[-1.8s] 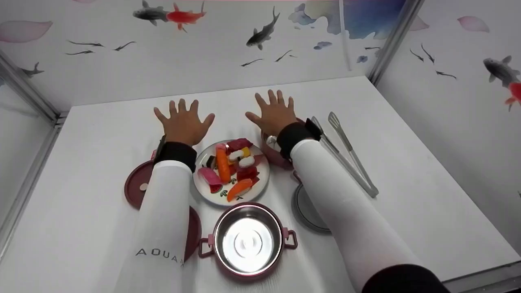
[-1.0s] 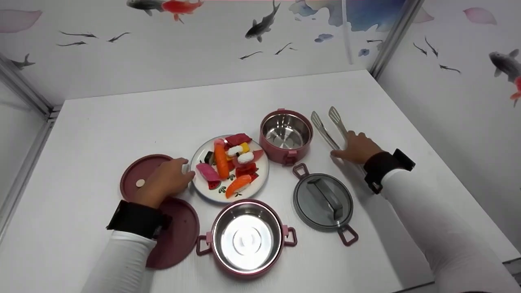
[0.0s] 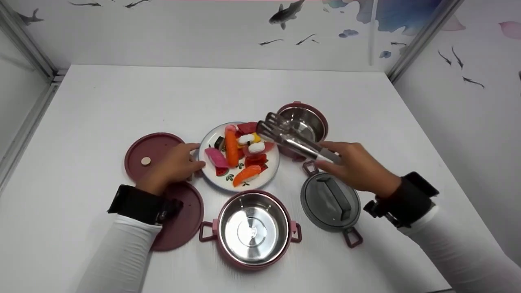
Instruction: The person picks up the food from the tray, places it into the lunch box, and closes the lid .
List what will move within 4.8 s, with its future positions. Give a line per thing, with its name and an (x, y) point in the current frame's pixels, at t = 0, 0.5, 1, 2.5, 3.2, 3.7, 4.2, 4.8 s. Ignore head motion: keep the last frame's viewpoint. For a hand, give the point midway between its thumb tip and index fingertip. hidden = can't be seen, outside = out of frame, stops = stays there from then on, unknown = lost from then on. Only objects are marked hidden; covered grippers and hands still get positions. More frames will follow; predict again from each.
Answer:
metal tongs: (303, 145) (270, 156) (264, 156) (301, 137) (335, 139) (331, 138) (314, 136) (293, 154)
long orange toy sausage: (231, 147) (231, 147) (226, 146) (262, 114) (301, 120) (299, 131) stops
right hand: (318, 156) (284, 169) (278, 170) (312, 154) (349, 153) (347, 151) (328, 154) (308, 166)

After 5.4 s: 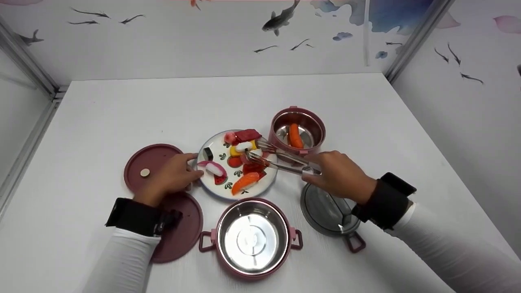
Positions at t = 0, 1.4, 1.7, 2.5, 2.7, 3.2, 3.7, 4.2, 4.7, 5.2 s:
metal tongs: (288, 160) (328, 137) (325, 140) (293, 144) (282, 152) (278, 155) (279, 154) (283, 150) (326, 136) (340, 139)
shrimp sushi with white rice: (256, 154) (282, 131) stops
yellow egg sushi: (243, 148) (243, 148) (243, 148) (243, 148) (243, 148) (243, 148) (243, 147) (242, 141) (286, 117) (303, 124)
right hand: (307, 172) (341, 149) (340, 152) (309, 155) (298, 162) (294, 167) (294, 165) (298, 161) (343, 148) (356, 151)

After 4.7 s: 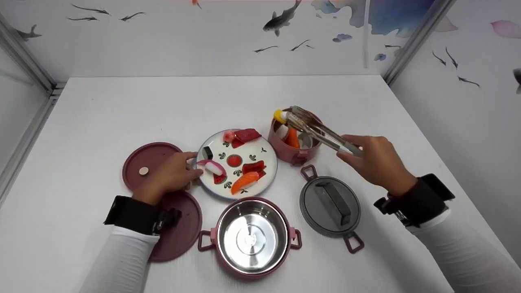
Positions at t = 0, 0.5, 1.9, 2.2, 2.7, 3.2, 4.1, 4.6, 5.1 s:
metal tongs: (326, 136) (340, 139) (264, 145) (260, 144) (258, 147) (263, 147) (325, 139) (309, 135) (274, 144)
yellow egg sushi: (287, 117) (303, 124) (306, 134) stops
small pink sushi roll: (229, 137) (229, 137) (229, 137) (229, 137) (229, 139) (234, 135) (295, 125) (291, 129) (291, 129)
right hand: (342, 148) (355, 152) (276, 152) (273, 152) (271, 155) (279, 156) (342, 151) (325, 149) (290, 155)

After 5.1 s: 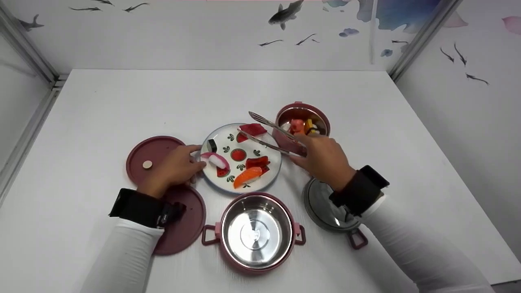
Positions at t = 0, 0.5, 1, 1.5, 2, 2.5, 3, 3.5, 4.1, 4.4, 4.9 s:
metal tongs: (278, 139) (278, 142) (278, 144) (282, 148) (285, 154) (292, 154) (296, 198) (293, 226) (294, 225) (293, 220) (275, 174)
dark red meat slice: (253, 129) (253, 129) (255, 135) (254, 137) (255, 144) (261, 143) (249, 188) (247, 221) (246, 226) (250, 227) (250, 227)
right hand: (295, 150) (292, 152) (292, 157) (299, 161) (301, 166) (308, 167) (318, 209) (321, 236) (316, 232) (315, 227) (297, 184)

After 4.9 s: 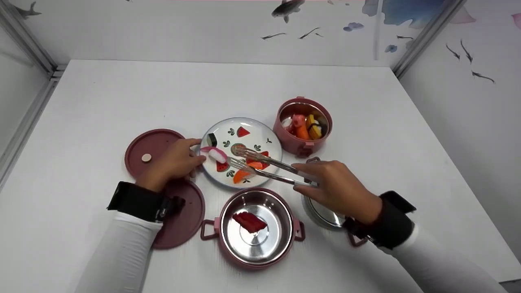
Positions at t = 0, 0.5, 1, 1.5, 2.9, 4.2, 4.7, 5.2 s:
metal tongs: (276, 169) (262, 163) (257, 162) (265, 164) (301, 219) (304, 163) (298, 163) (298, 163)
magenta-topped sushi: (215, 154) (215, 154) (216, 153) (223, 151) (249, 213) (249, 206) stops
right hand: (297, 180) (276, 173) (271, 172) (283, 175) (328, 227) (316, 173) (311, 173) (311, 173)

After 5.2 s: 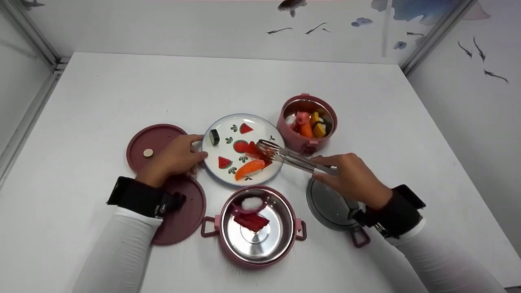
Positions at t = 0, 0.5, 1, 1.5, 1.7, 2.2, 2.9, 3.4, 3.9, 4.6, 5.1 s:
metal tongs: (301, 161) (310, 170) (308, 219) (303, 225) (303, 219) (300, 172) (294, 171) (291, 171) (297, 171) (310, 222) (306, 214)
red-orange bacon slice: (257, 151) (256, 157) (247, 218) (241, 239) stops
orange salmon sushi: (250, 169) (250, 169) (250, 169) (250, 169) (250, 169) (250, 169) (250, 169) (249, 166) (251, 162) (254, 221) (251, 234)
right hand: (314, 172) (327, 182) (328, 227) (326, 233) (325, 227) (320, 183) (310, 177) (308, 179) (317, 178) (333, 229) (330, 220)

